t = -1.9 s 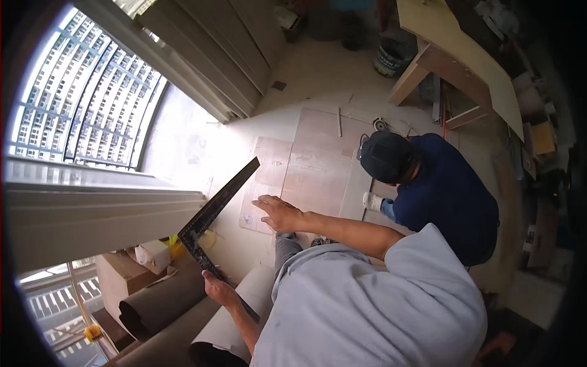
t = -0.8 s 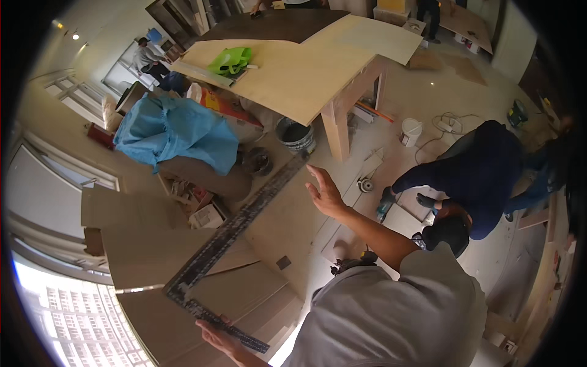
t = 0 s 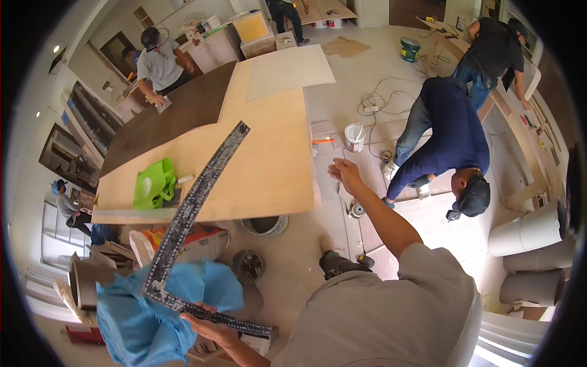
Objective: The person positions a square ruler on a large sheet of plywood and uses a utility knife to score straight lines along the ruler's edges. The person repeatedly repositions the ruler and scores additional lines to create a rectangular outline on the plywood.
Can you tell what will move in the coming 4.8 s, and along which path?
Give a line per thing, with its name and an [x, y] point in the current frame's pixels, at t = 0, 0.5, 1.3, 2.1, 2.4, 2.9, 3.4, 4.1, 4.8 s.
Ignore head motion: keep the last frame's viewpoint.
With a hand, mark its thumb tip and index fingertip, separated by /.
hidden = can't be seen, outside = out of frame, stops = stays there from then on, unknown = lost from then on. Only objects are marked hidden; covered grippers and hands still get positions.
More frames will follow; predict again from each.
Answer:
black metal L-shaped square ruler: [186, 211] [187, 167] [149, 138] [179, 126] [178, 119] [158, 155] [164, 153] [218, 126] [194, 115]
thin cream rectangular sheet: [289, 71] [289, 71] [306, 76] [327, 123] [297, 127] [283, 151] [317, 149] [275, 167] [275, 167]
left hand: [176, 317]/[195, 305] [160, 262]/[173, 259] [138, 221]/[152, 214] [145, 220]/[157, 213] [139, 243]/[155, 236] [136, 270]/[152, 261] [145, 237]/[162, 230] [196, 194]/[215, 190] [150, 178]/[169, 180]
right hand: [335, 162]/[332, 160] [325, 103]/[325, 108] [353, 72]/[355, 71] [399, 81]/[393, 73] [337, 53]/[340, 52] [296, 65]/[300, 66] [388, 111]/[390, 115] [354, 222]/[358, 229] [281, 94]/[257, 64]

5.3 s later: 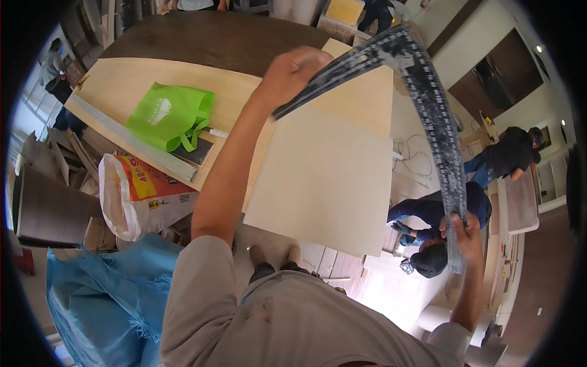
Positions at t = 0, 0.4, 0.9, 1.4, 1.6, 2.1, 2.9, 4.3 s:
black metal L-shaped square ruler: [442, 133] [438, 165] [453, 158] [473, 202] [476, 200] [474, 251] [468, 274] [360, 180]
thin cream rectangular sheet: [323, 178] [323, 178] [328, 175] [328, 169] [310, 163] [294, 120] [313, 162] [305, 160]
left hand: [327, 57]/[323, 64] [246, 196]/[235, 190] [257, 222]/[258, 220] [261, 189]/[257, 181] [239, 144]/[240, 137] [215, 48]/[218, 53] [363, 98]/[359, 88] [253, 236]/[267, 229]
right hand: [452, 216]/[445, 220] [428, 218]/[437, 204] [424, 209]/[430, 197] [423, 256]/[433, 243] [417, 265]/[426, 252] [422, 297]/[423, 283] [425, 310]/[416, 299] [358, 185]/[358, 187]

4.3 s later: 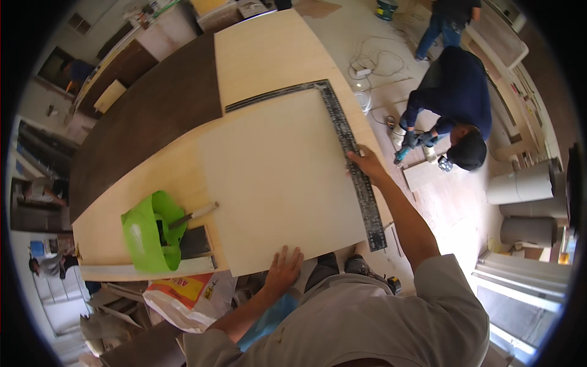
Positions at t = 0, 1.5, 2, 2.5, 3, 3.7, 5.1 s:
black metal L-shaped square ruler: [347, 142] [345, 166] [343, 163] [347, 144] [347, 147] [354, 149] [352, 154]
left hand: [295, 268]/[301, 254] [315, 197]/[309, 179] [333, 263]/[344, 235] [347, 241]/[355, 218] [345, 243]/[354, 228] [343, 237]/[354, 227] [325, 122]/[316, 108]
right hand: [349, 151]/[350, 149] [361, 258]/[372, 233] [360, 253]/[371, 230] [377, 236]/[383, 215] [378, 238]/[386, 215] [375, 248]/[384, 224] [371, 243]/[386, 220]

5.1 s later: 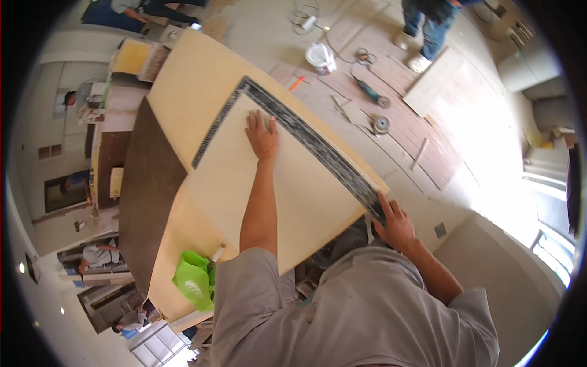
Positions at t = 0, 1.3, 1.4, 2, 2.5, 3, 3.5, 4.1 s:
black metal L-shaped square ruler: [312, 139] [302, 134] [302, 134] [305, 137] [307, 140] [300, 145] [305, 147] [307, 149]
left hand: [273, 118]/[257, 111] [243, 108]/[229, 103] [244, 108]/[230, 103] [246, 106]/[234, 97] [246, 105]/[236, 95] [237, 106]/[230, 95] stops
right hand: [375, 222]/[381, 191] [377, 221]/[382, 195] [378, 221]/[383, 195] [377, 222]/[383, 194] [377, 224]/[384, 195] [372, 224]/[385, 204] stops

